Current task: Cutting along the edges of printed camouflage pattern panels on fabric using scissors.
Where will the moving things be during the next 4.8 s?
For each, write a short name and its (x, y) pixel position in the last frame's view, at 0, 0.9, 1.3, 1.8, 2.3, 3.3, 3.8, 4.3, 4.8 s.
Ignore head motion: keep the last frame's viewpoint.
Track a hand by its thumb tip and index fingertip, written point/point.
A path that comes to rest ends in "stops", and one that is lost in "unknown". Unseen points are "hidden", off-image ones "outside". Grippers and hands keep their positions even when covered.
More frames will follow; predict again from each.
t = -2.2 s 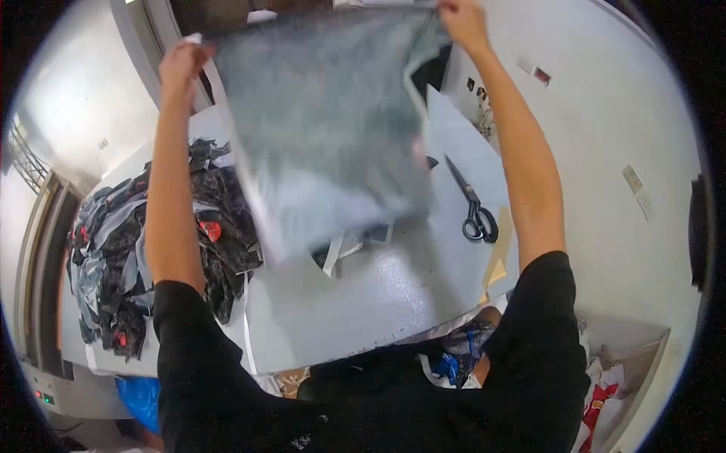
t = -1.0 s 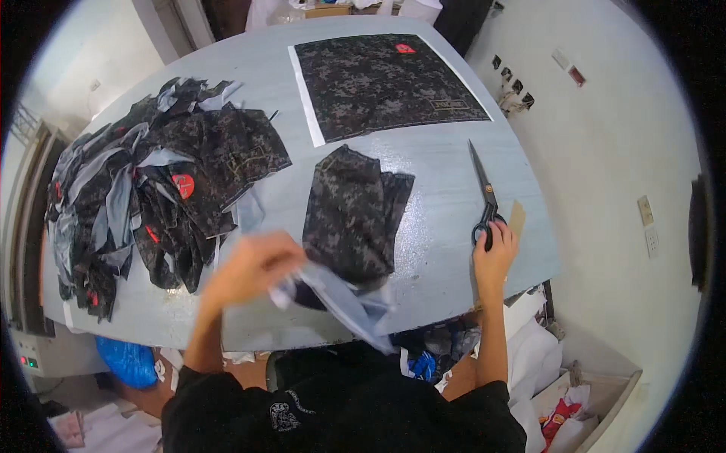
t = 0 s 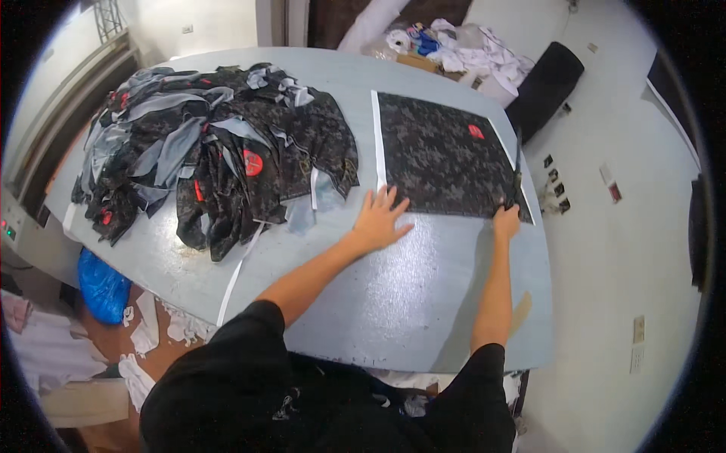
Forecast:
large black-handled scissors: (516, 181) (451, 396) (400, 407) (395, 384) (388, 364) (382, 336) (380, 314) (381, 274) (378, 238)
camouflage fabric panel with red badge: (445, 156) (446, 266) (451, 288) stops
left hand: (410, 227)/(405, 199) (377, 360)/(388, 330) (364, 354)/(375, 335) (364, 350)/(375, 333) (362, 346)/(374, 330) (357, 339)/(368, 325) (356, 327)/(365, 316) (357, 324)/(368, 315) (358, 321)/(367, 311)
right hand: (501, 208)/(509, 211) (449, 421)/(452, 417) outside/(400, 449) (388, 424)/(396, 425) (380, 410)/(390, 411) (372, 378)/(383, 385) (370, 353)/(379, 361) (377, 311)/(380, 324) (378, 273)/(383, 289)

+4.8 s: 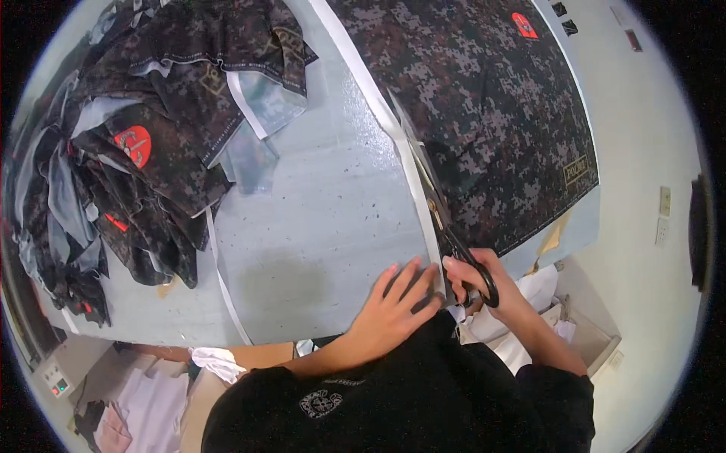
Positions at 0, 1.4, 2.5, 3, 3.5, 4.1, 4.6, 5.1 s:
large black-handled scissors: (440, 210) (368, 46) (591, 187) (494, 361) (610, 314) (575, 258) (564, 252) (541, 299)
camouflage fabric panel with red badge: (482, 113) (482, 113) (482, 113) (518, 193) (502, 195) (494, 101) (483, 90) (490, 100)
left hand: (422, 315)/(433, 302) (413, 317)/(432, 301) (488, 340)/(493, 321) (444, 151)/(393, 117) (620, 203)/(632, 185) (548, 46)/(549, 18) (472, 8)/outside (467, 30)/outside
right hand: (445, 261)/(458, 285) (373, 82)/(407, 127) (576, 217)/(580, 237) (501, 379)/(501, 359) (583, 335)/(583, 328) (561, 294)/(561, 290) (537, 295)/(541, 285) (513, 347)/(514, 348)

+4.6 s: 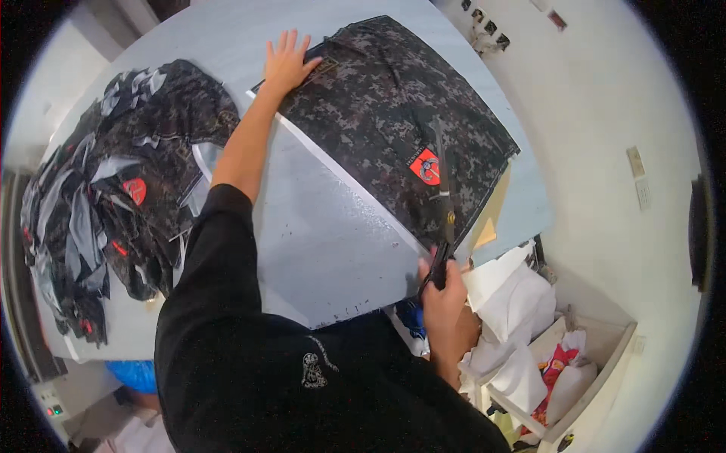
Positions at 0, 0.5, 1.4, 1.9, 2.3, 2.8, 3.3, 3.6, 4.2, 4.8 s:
large black-handled scissors: (446, 221) (449, 279) (446, 306) (446, 305) (439, 295) (427, 288) (411, 273) (399, 258) (371, 228) (408, 268)
camouflage fabric panel with red badge: (391, 125) (394, 129) (418, 181) stops
left hand: (323, 64)/(311, 39) (301, 85)/(282, 63) (396, 304)/(404, 270) (391, 300)/(401, 268) (388, 300)/(396, 268) (385, 298)/(387, 267) (374, 296)/(381, 262) (372, 293)/(377, 259) (366, 289)/(369, 257) (341, 236)/(339, 206)
right hand: (426, 268)/(434, 261) (431, 335)/(437, 338) (462, 353)/(474, 350) (455, 347)/(472, 346) (448, 338)/(465, 337) (436, 329)/(454, 329) (418, 312)/(435, 315) (409, 300)/(425, 303) (383, 267)/(396, 275) (411, 320)/(428, 325)

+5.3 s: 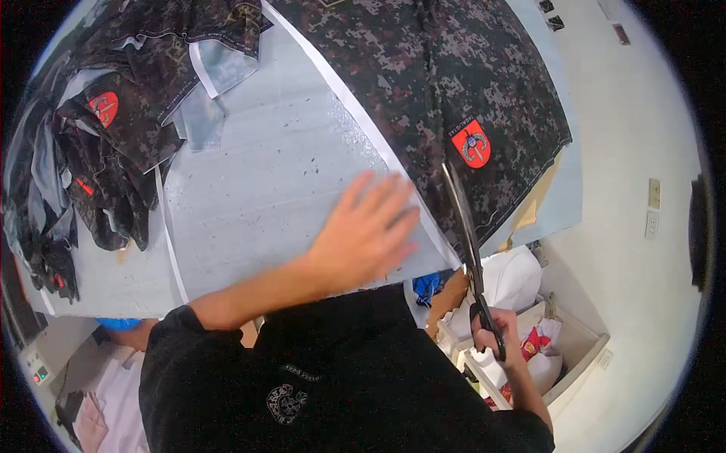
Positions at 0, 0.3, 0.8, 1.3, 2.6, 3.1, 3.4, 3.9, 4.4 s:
large black-handled scissors: (473, 266) (450, 264) (440, 235) (427, 213) (364, 114) (337, 79) (314, 54) (295, 31) (291, 22)
left hand: (408, 257)/(421, 214) (372, 216)/(383, 173) unknown
right hand: (474, 334)/(481, 336) (462, 332)/(471, 328) (447, 294)/(461, 299) (432, 268)/(452, 280) (379, 166)/(408, 196) (349, 117)/(383, 146) (321, 77)/(358, 104) (297, 52)/(341, 68) (300, 42)/(348, 68)

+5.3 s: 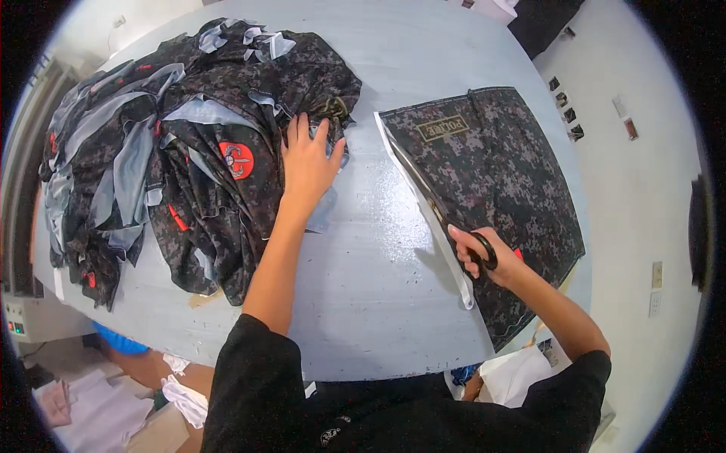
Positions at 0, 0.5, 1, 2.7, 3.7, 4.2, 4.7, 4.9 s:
large black-handled scissors: (439, 212) (428, 187) (414, 181) (573, 360) (573, 238) (654, 305) hidden hidden
camouflage fabric panel with red badge: (493, 187) (493, 187) (493, 187) (252, 41) hidden hidden hidden hidden
camouflage fabric panel with red badge: (306, 74) (306, 74) (306, 74) (306, 74) (450, 160) (512, 282) (586, 168) (654, 160)
left hand: (340, 143)/(325, 120) (351, 145)/(351, 125) (343, 143)/(341, 123) (107, 121)/(97, 107) (554, 242)/(536, 233) (568, 364)/(558, 358) unknown
right hand: (450, 227)/(465, 253) (437, 192)/(454, 223) (420, 186)/(440, 214) (558, 374)/(551, 388) (536, 263)/(535, 257) (621, 317)/(625, 318) unknown

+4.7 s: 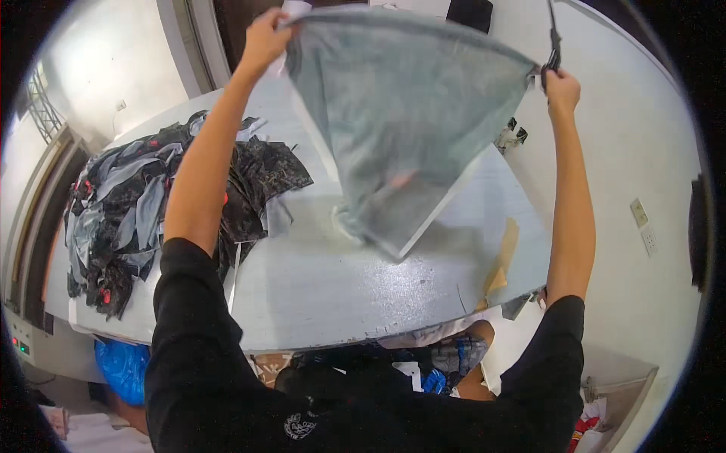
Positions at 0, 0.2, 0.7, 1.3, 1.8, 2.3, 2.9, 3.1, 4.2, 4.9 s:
large black-handled scissors: (555, 48) (602, 58) (561, 146) (536, 238) (448, 346) (408, 345) (399, 338) (393, 320) (368, 264) (352, 224)
camouflage fabric panel with red badge: (403, 119) (418, 71) (405, 162) (419, 242) stops
left hand: (294, 28)/(287, 23) outside (326, 216)/(333, 204) (382, 295)/(387, 265) (371, 315)/(380, 287) (356, 316)/(369, 291) unknown
right hand: (547, 67)/(546, 70) (583, 58)/(579, 60) (544, 168)/(545, 168) (527, 250)/(527, 262) (444, 374)/(448, 378) (406, 376)/(419, 377) (391, 367)/(407, 370) (387, 353)/(401, 359) (366, 286)/(375, 299) (351, 239)/(358, 253)

